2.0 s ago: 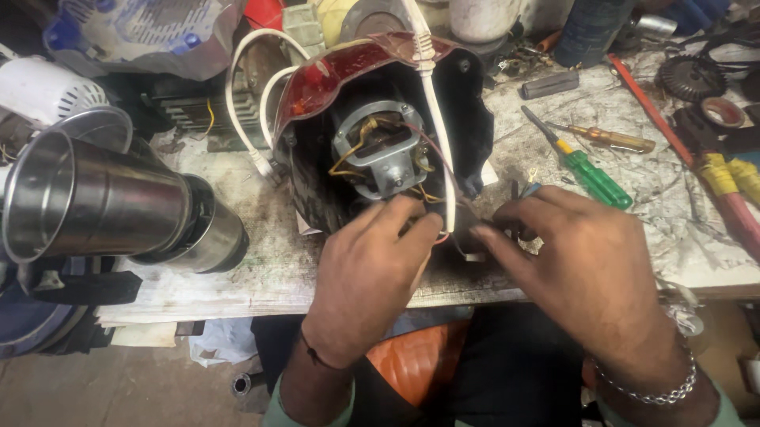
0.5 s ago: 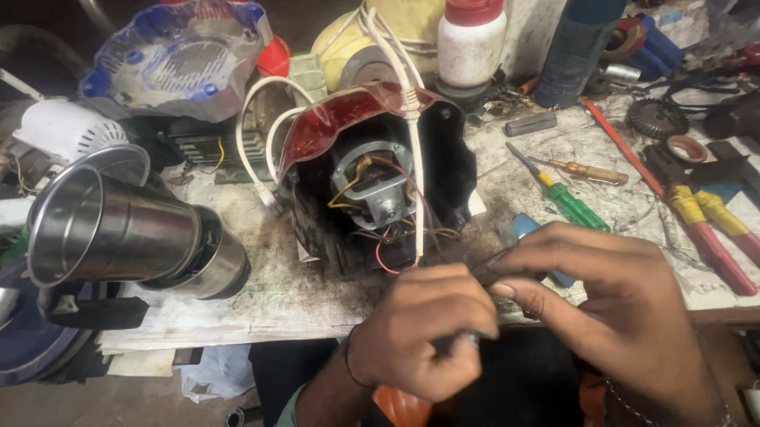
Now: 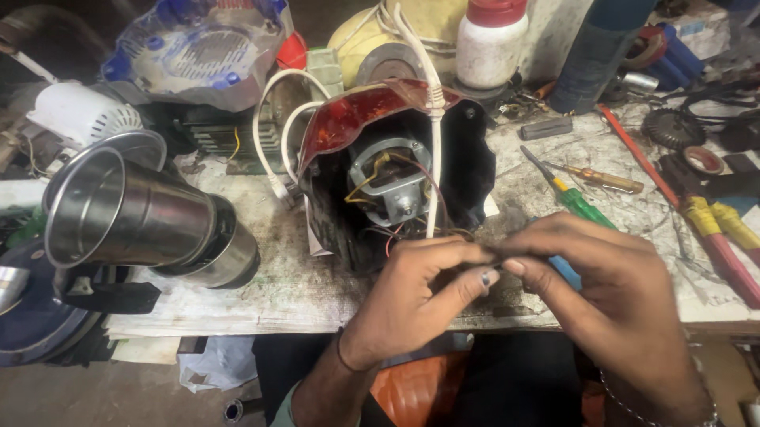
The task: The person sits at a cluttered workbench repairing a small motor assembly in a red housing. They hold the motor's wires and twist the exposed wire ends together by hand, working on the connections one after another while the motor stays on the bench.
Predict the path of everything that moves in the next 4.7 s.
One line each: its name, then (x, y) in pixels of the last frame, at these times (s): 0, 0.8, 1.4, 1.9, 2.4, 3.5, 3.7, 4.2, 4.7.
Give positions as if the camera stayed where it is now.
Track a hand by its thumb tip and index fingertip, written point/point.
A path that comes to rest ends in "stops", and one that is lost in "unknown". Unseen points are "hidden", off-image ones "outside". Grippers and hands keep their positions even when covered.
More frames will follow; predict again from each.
left hand: (488, 279)/(499, 264) (471, 253)/(479, 237) (466, 252)/(471, 237) (464, 253)/(469, 243) (463, 248)/(483, 228) (469, 256)/(492, 227) stops
right hand: (514, 270)/(506, 245) (494, 244)/(495, 217) (488, 253)/(492, 226) (486, 256)/(492, 234) (487, 254)/(496, 236) (489, 256)/(497, 238) (494, 254)/(503, 234) (493, 262)/(502, 236) (500, 257)/(507, 228)

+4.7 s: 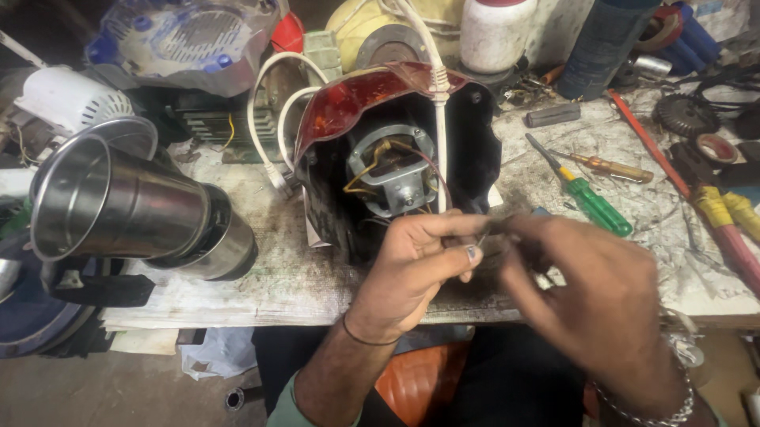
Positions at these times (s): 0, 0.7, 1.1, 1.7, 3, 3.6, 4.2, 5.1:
thin dark scraping blade: (513, 240) (515, 240) (514, 269) (517, 243) (521, 249) (523, 239) (519, 264) (529, 254)
right hand: (503, 250)/(511, 221) (514, 248)/(516, 215) (492, 267)/(497, 236) (511, 249)/(512, 211) (506, 256)/(513, 238) (516, 251)/(533, 229) (498, 280)/(508, 253) (497, 258)/(506, 239)

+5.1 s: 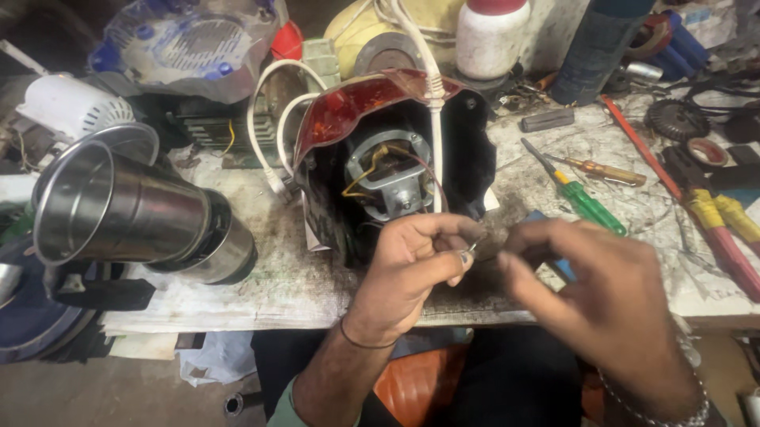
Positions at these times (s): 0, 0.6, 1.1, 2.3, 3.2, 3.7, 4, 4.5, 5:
thin motor lead wires: (444, 200) (445, 202) (444, 202) (453, 226) (456, 226) (442, 207) stops
thin dark scraping blade: (525, 256) (518, 256) (520, 257) (512, 274) (518, 260) (515, 252) stops
left hand: (467, 259)/(482, 233) (467, 259)/(481, 233) (466, 259)/(481, 229) (474, 268)/(458, 214) (471, 269)/(472, 213) (478, 264)/(492, 235) (472, 257)/(487, 231) (467, 249)/(486, 226) (463, 246)/(484, 225)
right hand: (494, 260)/(502, 241) (496, 264)/(506, 244) (491, 258)/(506, 238) (488, 277)/(500, 248) (495, 271)/(505, 249) (503, 259)/(518, 237) (494, 267)/(508, 242) (493, 263)/(506, 242) (494, 260)/(510, 241)

